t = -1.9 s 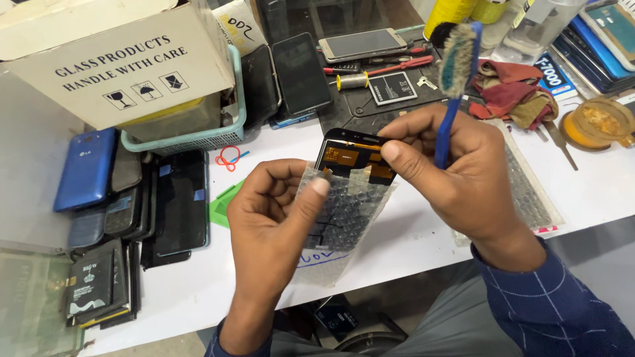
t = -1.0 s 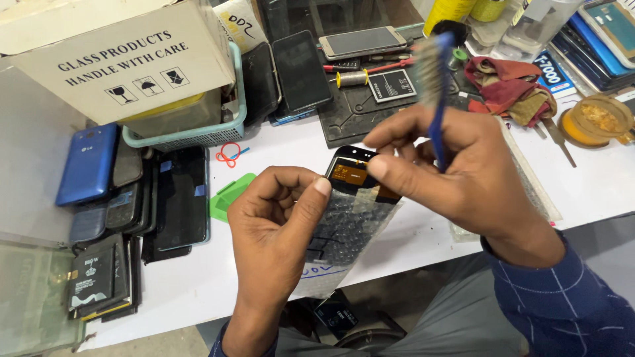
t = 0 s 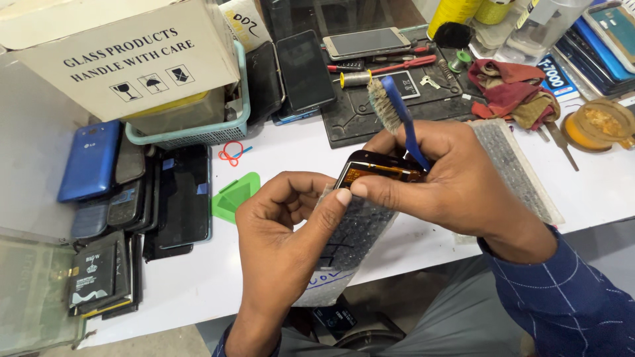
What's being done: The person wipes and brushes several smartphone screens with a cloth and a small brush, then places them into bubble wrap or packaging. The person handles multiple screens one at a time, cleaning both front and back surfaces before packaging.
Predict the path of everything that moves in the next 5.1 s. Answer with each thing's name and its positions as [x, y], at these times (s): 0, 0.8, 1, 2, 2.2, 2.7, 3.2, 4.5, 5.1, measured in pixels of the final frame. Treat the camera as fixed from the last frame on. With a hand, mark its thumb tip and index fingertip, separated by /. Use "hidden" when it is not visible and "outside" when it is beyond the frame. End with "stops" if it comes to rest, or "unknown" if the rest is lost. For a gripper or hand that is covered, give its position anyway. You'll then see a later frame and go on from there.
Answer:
blue toothbrush: [408, 127] [415, 129] [426, 112] [431, 184] [444, 176] [404, 198] [406, 199] [430, 189] [387, 219]
small phone screen with orange flex circuit: [361, 208] [370, 209] [372, 194] [352, 184] [356, 180] [342, 196] [343, 196] [342, 212] [299, 254]
bubble wrap sleeve: [349, 241] [356, 239] [360, 214] [347, 198] [350, 195] [343, 200] [345, 195] [344, 202] [289, 244]
left hand: [343, 198]/[336, 189] [332, 193]/[333, 186] [397, 239]/[318, 156] [390, 209]/[296, 146] [388, 209]/[294, 149] [390, 201]/[293, 151] [391, 212]/[296, 141] [322, 153]/[339, 147] [259, 170]/[273, 169]
right hand: [361, 191]/[362, 170] [364, 191]/[368, 180] [366, 173]/[373, 164] [373, 163]/[372, 130] [384, 150]/[388, 122] [362, 195]/[356, 168] [376, 193]/[381, 171] [384, 200]/[379, 169] [355, 230]/[349, 205]

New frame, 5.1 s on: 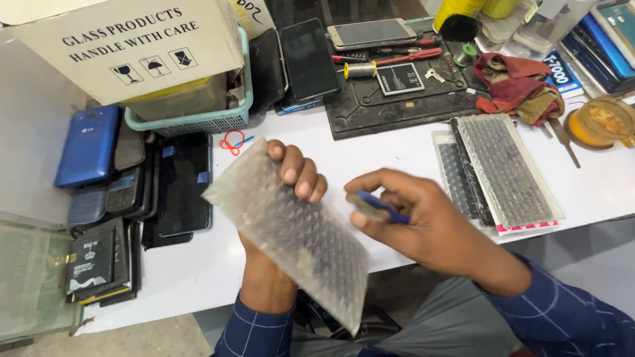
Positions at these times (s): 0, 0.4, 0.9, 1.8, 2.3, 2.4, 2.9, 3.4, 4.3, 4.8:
blue toothbrush: [389, 211] [394, 182] [416, 28] [347, 159] [330, 158] [351, 159] [534, 161] [530, 156] [503, 170] [502, 227]
small phone screen with orange flex circuit: [303, 243] [324, 229] [361, 45] [290, 185] [287, 176] stops
bubble wrap sleeve: [293, 233] [313, 219] [359, 38] [288, 178] [285, 169] stops
large black phone screen with silver back: [504, 171] [504, 171] [504, 171] [504, 171] [504, 171] [504, 171] [501, 174] [496, 176] [412, 178] [429, 205]
bubble wrap sleeve: [504, 171] [504, 171] [504, 171] [504, 171] [504, 171] [504, 171] [501, 174] [496, 176] [409, 176] [427, 209]
left hand: [261, 159]/[276, 158] [275, 171]/[299, 154] [322, 235]/[328, 230] [233, 219]/[219, 207] [281, 220]/[265, 203] [288, 228]/[273, 211] [393, 236]/[384, 213] [462, 212]/[446, 189] [440, 220]/[417, 154] [443, 252]/[419, 174]
right hand: [357, 222]/[351, 197] [361, 208]/[365, 218] [387, 40]/[395, 48] [320, 181]/[332, 189] [315, 180]/[341, 182] [339, 183]/[362, 181] [490, 181]/[535, 165] [487, 178]/[522, 173] [450, 181]/[453, 167] [475, 237]/[457, 216]

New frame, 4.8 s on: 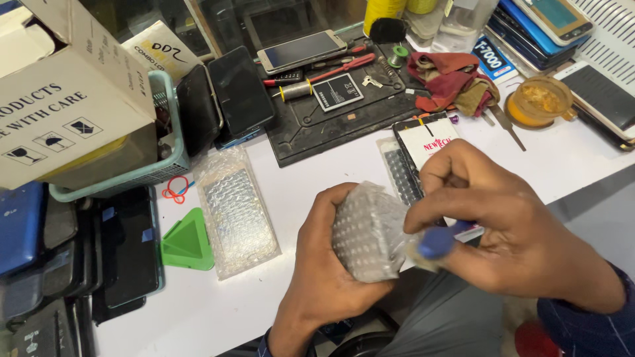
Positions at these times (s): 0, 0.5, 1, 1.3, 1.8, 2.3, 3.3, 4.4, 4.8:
blue toothbrush: [451, 233] [429, 201] [473, 158] [513, 110] [482, 114] [519, 69] [436, 130] [402, 179] [422, 207]
large black phone screen with silver back: [365, 233] [380, 222] [406, 209] [428, 189] [410, 211] [445, 86] [369, 192] [356, 209] [362, 207]
bubble wrap sleeve: [369, 233] [381, 222] [389, 218] [386, 215] [391, 252] [391, 231] [322, 181] stops
left hand: [401, 267]/[365, 190] [400, 241]/[362, 179] [387, 247]/[350, 174] [388, 239]/[352, 178] [393, 281]/[414, 216] [381, 262]/[381, 233] [356, 211]/[367, 199] [343, 237]/[350, 217] [337, 225]/[359, 210]
right hand: [429, 246]/[407, 229] [403, 238]/[405, 226] [437, 197]/[446, 205] [475, 163]/[479, 173] [438, 163]/[413, 150] [485, 38]/[492, 60] [392, 146]/[406, 167] [416, 192]/[425, 188] [437, 210]/[448, 206]

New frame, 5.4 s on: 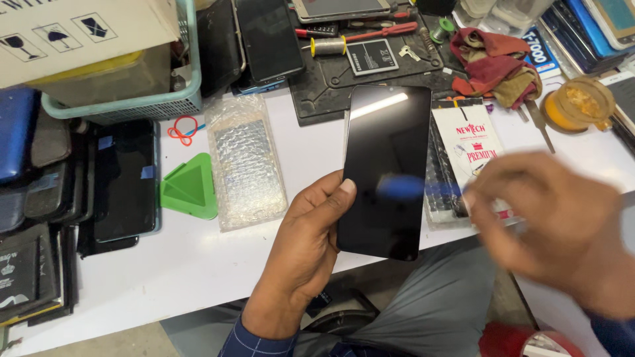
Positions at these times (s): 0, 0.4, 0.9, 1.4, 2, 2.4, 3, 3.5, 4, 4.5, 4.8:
blue toothbrush: [451, 189] [413, 240] [438, 223] [445, 217] [447, 141] [452, 201] [503, 123] [443, 126] [393, 254] [390, 253] [403, 219]
large black phone screen with silver back: [385, 173] [384, 176] [376, 181] [388, 187] [398, 207] [377, 192] [376, 210] [373, 215] [351, 206] [359, 216] [361, 220]
left hand: [349, 185]/[375, 175] [345, 188]/[373, 187] [338, 187]/[365, 185] [351, 194]/[378, 196] [362, 224]/[379, 216] [341, 208]/[366, 202] [353, 207]/[379, 212] [328, 190]/[403, 195] [295, 176]/[381, 172] [311, 187]/[379, 186] [304, 189]/[380, 196]
right hand: [468, 211]/[471, 205] [433, 235]/[436, 226] [462, 227]/[471, 220] [470, 226]/[478, 219] [460, 150]/[472, 143] [469, 215]/[482, 205] [448, 150]/[444, 118] [412, 152]/[406, 157] [408, 260]/[410, 243] [405, 253]/[412, 242] [412, 222]/[414, 209]

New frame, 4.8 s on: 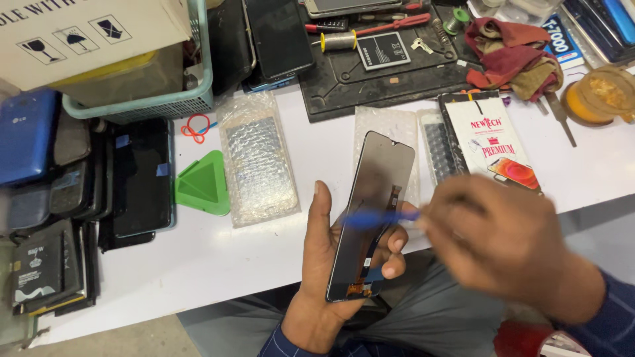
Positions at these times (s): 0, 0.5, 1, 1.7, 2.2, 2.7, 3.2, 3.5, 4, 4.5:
blue toothbrush: [415, 215] [432, 153] [443, 109] [444, 156] [426, 191] [417, 217] [433, 216] [397, 225] [407, 224] [426, 193]
large black phone screen with silver back: [372, 216] [374, 224] [368, 172] [357, 160] [341, 128] [342, 126] [343, 125] [339, 122] [340, 127] [361, 141]
left hand: [314, 186]/[392, 192] [355, 228]/[407, 199] [363, 155]/[378, 142] [348, 134]/[368, 123] [316, 103]/[366, 94] [301, 90]/[366, 81] [304, 91]/[368, 78] [301, 92]/[366, 81] [301, 95]/[371, 87] [312, 101]/[392, 103]
right hand: [424, 219]/[426, 205] [445, 163]/[454, 154] [454, 117]/[463, 112] [446, 164]/[454, 156] [429, 198]/[433, 188] [419, 222]/[424, 210] [432, 221]/[440, 206] [404, 229]/[408, 219] [415, 226]/[420, 218] [438, 204]/[440, 192]

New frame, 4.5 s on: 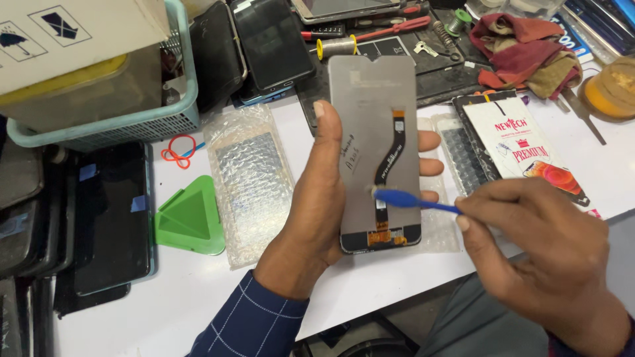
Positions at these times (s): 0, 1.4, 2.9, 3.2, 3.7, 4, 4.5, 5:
blue toothbrush: [446, 208] [431, 147] [457, 222] [482, 192] [485, 92] stops
large black phone screen with silver back: [376, 154] [390, 171] [358, 155] [331, 131] [342, 151] [343, 152] [333, 146] [352, 103]
red and tan cloth: [524, 54] [524, 54] [524, 54] [524, 54] [508, 47] [543, 13] [353, 185] [347, 135]
left hand: [320, 109]/[405, 109] [322, 114]/[427, 135] [319, 113]/[359, 109] [288, 104]/[342, 89] [278, 108]/[358, 91] [289, 109]/[366, 99] [283, 110]/[368, 103] [298, 109]/[377, 116]
right hand: [468, 220]/[470, 206] [455, 156]/[452, 139] [465, 228]/[468, 217] [499, 205]/[505, 192] [502, 65]/[526, 19] [536, 28]/[547, 8] [359, 234]/[336, 205] [359, 164]/[335, 138]

